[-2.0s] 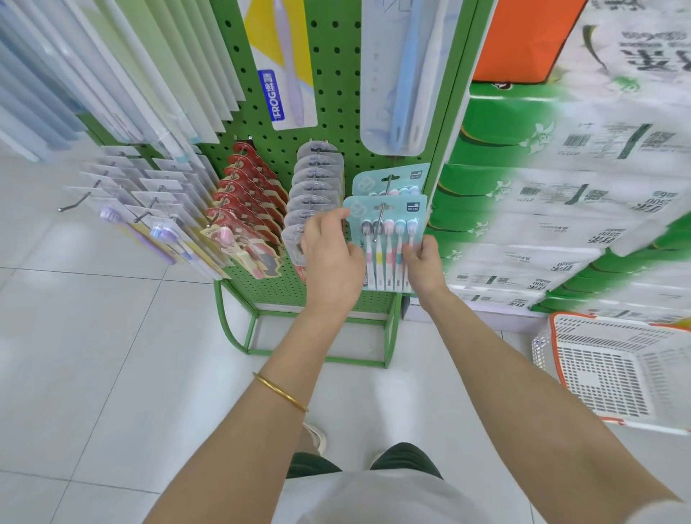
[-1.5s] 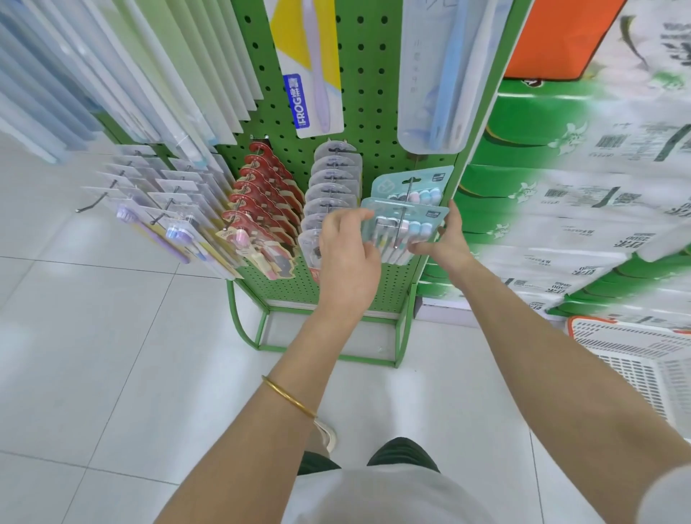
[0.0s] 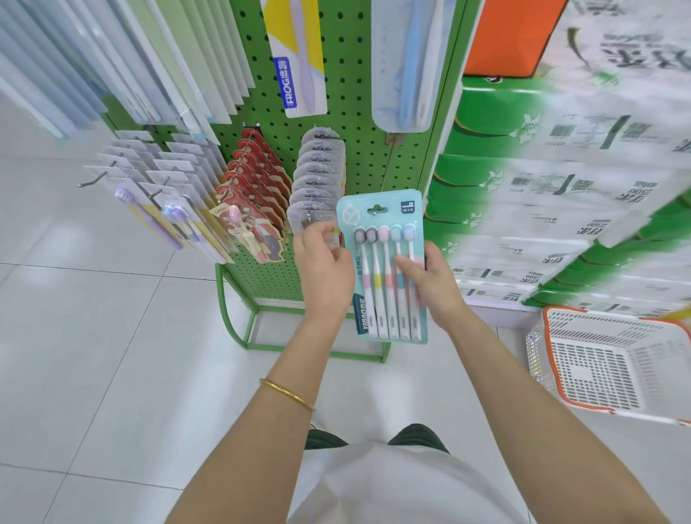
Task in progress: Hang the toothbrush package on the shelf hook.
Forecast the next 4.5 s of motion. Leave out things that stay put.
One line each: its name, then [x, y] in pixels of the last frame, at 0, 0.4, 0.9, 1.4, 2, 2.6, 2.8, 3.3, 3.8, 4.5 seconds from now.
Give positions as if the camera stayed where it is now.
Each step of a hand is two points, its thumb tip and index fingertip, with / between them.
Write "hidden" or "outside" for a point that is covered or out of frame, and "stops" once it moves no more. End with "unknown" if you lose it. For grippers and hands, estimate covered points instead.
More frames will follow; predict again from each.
teal five-toothbrush pack: [384, 267] [388, 267] [386, 279] [399, 311] [365, 389] [314, 371] [314, 366] [313, 369] [329, 368] [376, 309]
metal pegboard hook: [387, 165] [387, 165] hidden hidden hidden [336, 355] [334, 352] [331, 344] [347, 320] [423, 238]
left hand: [334, 252]/[332, 224] [339, 243]/[334, 233] [342, 239]/[348, 241] [355, 280]/[360, 276] [364, 371]/[355, 371] [310, 359]/[301, 361] [312, 355]/[302, 355] [310, 358]/[301, 357] [325, 347]/[310, 346] [375, 285]/[350, 277]
right hand: [397, 255]/[403, 246] [402, 251]/[403, 241] [400, 263]/[398, 254] [413, 293]/[409, 289] [371, 369]/[370, 369] [354, 358]/[350, 359] [348, 344]/[346, 341] [341, 336]/[341, 337] [366, 315]/[362, 313] [438, 258]/[431, 247]

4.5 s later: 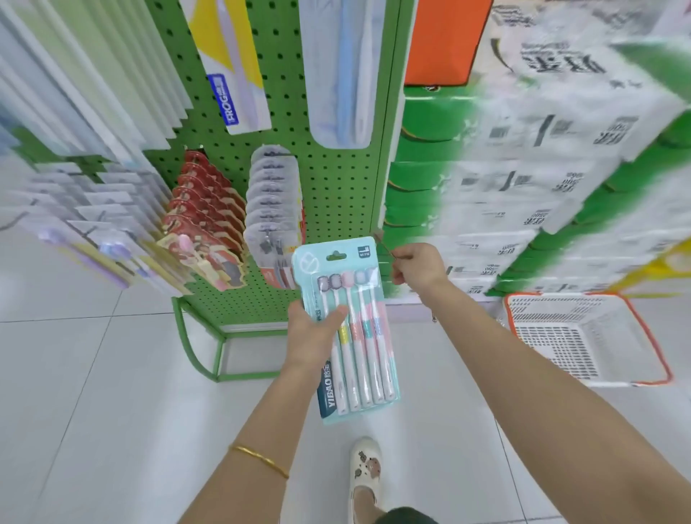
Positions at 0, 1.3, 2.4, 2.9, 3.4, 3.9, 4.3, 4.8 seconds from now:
teal five-toothbrush pack: [349, 327] [323, 279] [295, 260] [295, 262] [293, 270] [296, 277] [321, 284] [324, 284]
metal pegboard hook: [388, 250] [346, 179] [343, 170] [338, 167] [340, 166] [343, 183] [347, 175] [347, 175]
left hand: [345, 303]/[318, 297] [323, 273]/[302, 258] [290, 248]/[268, 234] [289, 249]/[267, 233] [290, 257]/[268, 241] [291, 262]/[270, 251] [313, 273]/[296, 252] [319, 273]/[302, 252]
right hand: [404, 265]/[395, 255] [353, 198]/[348, 191] [364, 194]/[375, 180] [347, 180]/[343, 174] [346, 183]/[344, 177] [348, 189]/[348, 187] [364, 231]/[351, 241] [384, 230]/[370, 236]

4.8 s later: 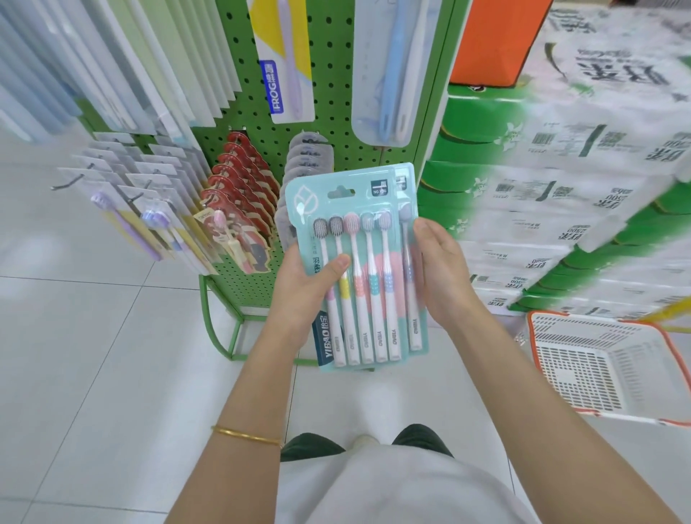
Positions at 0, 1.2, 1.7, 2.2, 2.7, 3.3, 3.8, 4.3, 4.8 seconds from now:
teal five-toothbrush pack: [349, 268] [369, 282] [368, 269] [373, 228] [377, 198] stops
teal five-toothbrush pack: [410, 265] [457, 289] [421, 299] [425, 269] [406, 244] [431, 259] [454, 260] [481, 252] [468, 254]
left hand: [345, 257]/[331, 235] [366, 272]/[362, 260] [369, 268]/[364, 259] [369, 276]/[352, 263] [368, 274]/[350, 261] [440, 259]/[441, 254] [439, 226]/[398, 210] [481, 319]/[474, 265] [437, 289]/[451, 257]
right hand: [414, 221]/[400, 226] [482, 245]/[474, 253] [397, 249]/[394, 243] [400, 229]/[402, 221] [399, 204]/[401, 193] [461, 225]/[466, 219] [474, 252]/[468, 257] [503, 248]/[491, 251] [477, 265]/[462, 269]

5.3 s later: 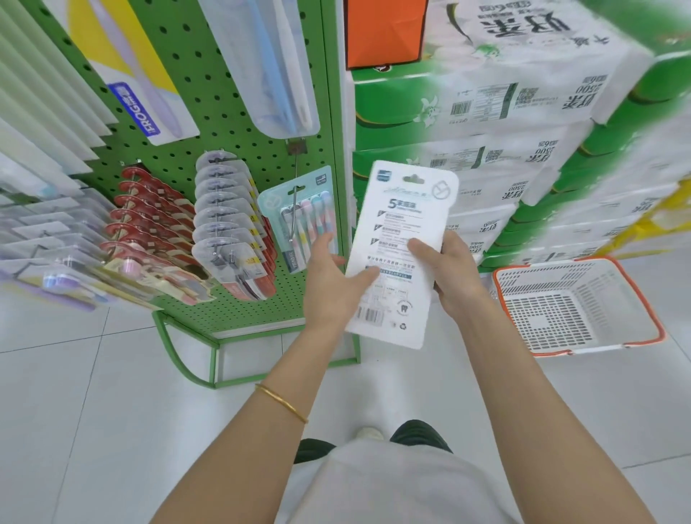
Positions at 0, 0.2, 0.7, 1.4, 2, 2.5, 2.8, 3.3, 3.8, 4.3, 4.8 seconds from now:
teal five-toothbrush pack: [399, 254] [382, 255] [356, 256] [308, 312] [308, 252] [308, 234] [307, 231] [280, 232] stops
red and white Colgate toothbrush pack: [236, 269] [236, 269] [236, 269] [236, 269] [236, 269] [236, 269] [236, 269] [236, 269] [227, 281] [231, 323] [208, 338]
left hand: [378, 264]/[330, 227] [376, 215]/[348, 199] [358, 191]/[342, 194] [292, 276]/[286, 261] [284, 280]/[250, 274] [280, 284]/[262, 284] [270, 290]/[247, 286] [210, 293]/[210, 288] [163, 299]/[168, 284] [177, 303]/[188, 300] [200, 317]/[190, 304]
right hand: [409, 244]/[409, 231] [388, 251]/[390, 233] [346, 279]/[353, 235] [332, 284]/[330, 278] [335, 248]/[333, 236] [332, 234]/[331, 218] [330, 234]/[331, 219] [274, 294]/[280, 272] [252, 267]/[240, 271] [251, 277]/[242, 288] [212, 282]/[203, 302]

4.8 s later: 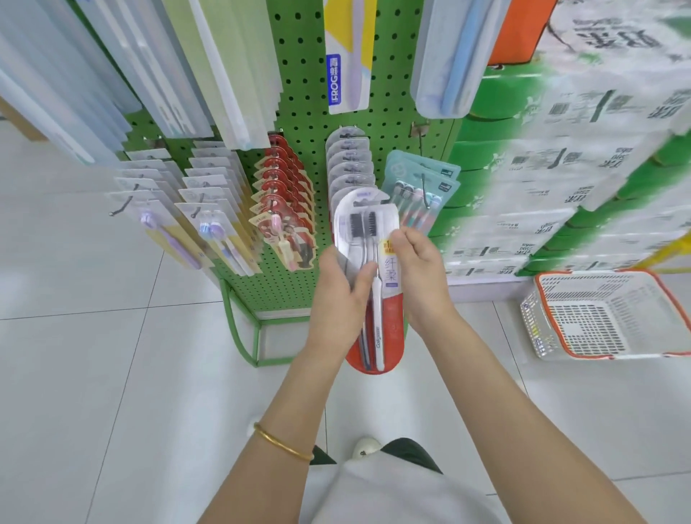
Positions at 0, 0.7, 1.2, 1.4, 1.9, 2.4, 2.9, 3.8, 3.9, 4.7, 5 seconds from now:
red and white Colgate toothbrush pack: [370, 281] [384, 240] [368, 261] [366, 273] [360, 256] [370, 256] [355, 267] [355, 210] [356, 207] [347, 213] [347, 213]
left hand: [371, 260]/[356, 250] [394, 291]/[391, 228] [379, 264]/[379, 258] [357, 214]/[361, 219] [329, 171]/[341, 181] [372, 207]/[365, 197] [355, 231]/[352, 218] [336, 181]/[343, 172] [342, 180]/[347, 174] [322, 192]/[321, 193] [307, 227]/[303, 222]
right hand: [388, 230]/[379, 246] [415, 194]/[404, 192] [384, 241]/[379, 233] [380, 256]/[374, 246] [371, 242]/[337, 241] [341, 274]/[379, 234] [371, 256]/[375, 242] [378, 227]/[375, 224] [378, 226]/[376, 223] [376, 236]/[383, 227] [375, 247]/[386, 231]

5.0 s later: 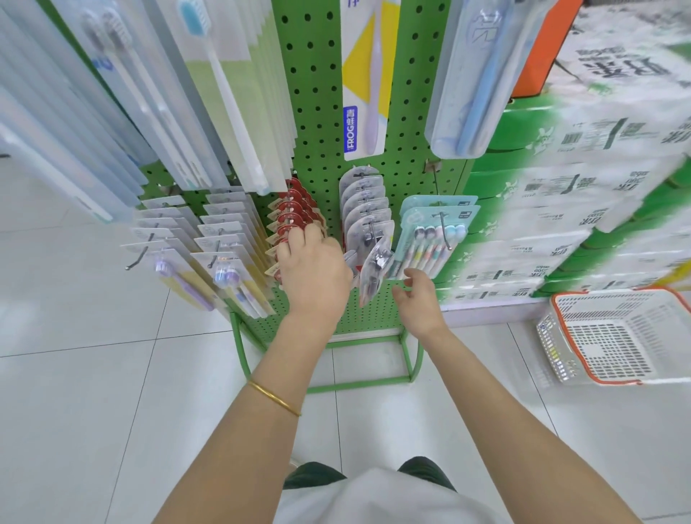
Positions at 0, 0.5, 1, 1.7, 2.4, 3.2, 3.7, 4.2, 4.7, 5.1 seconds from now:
red and white Colgate toothbrush pack: [350, 265] [351, 315] [395, 326] [445, 260] [421, 305] [420, 330] [383, 301] [377, 269] stops
left hand: [327, 272]/[323, 267] [319, 269]/[323, 272] [379, 255]/[346, 227] [454, 347]/[418, 254] [417, 272]/[407, 262] [352, 260]/[353, 244] [332, 260]/[343, 244] [339, 218]/[351, 210] [361, 215]/[360, 214] [349, 213]/[347, 213]
right hand: [395, 286]/[405, 268] [374, 299]/[363, 289] [402, 284]/[393, 288] [464, 235]/[459, 242] [430, 274]/[432, 261] [416, 311]/[407, 299] [355, 296]/[407, 278] [346, 272]/[398, 264] [355, 285]/[403, 267] [366, 298]/[407, 270]

